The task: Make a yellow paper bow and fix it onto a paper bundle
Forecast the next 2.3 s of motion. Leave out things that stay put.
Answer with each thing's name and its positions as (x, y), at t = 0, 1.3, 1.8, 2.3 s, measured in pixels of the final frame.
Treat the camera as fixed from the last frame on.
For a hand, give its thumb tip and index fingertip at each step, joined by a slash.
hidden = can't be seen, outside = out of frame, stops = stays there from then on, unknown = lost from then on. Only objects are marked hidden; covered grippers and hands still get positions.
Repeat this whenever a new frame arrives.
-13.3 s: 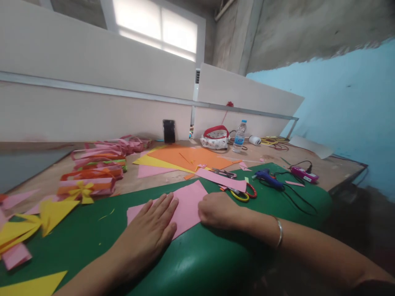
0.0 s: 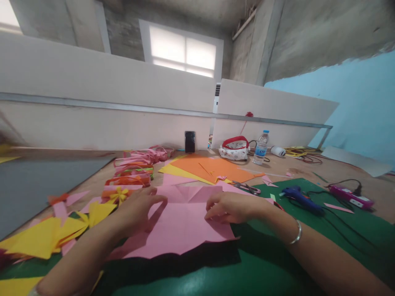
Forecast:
creased pink paper sheet: (182, 224) (186, 230) (184, 217) (194, 212)
left hand: (150, 221)/(165, 201) (172, 188)/(173, 179) unknown
right hand: (219, 221)/(206, 223) (211, 189)/(213, 193) (213, 184)/(214, 182) (217, 191)/(219, 186)

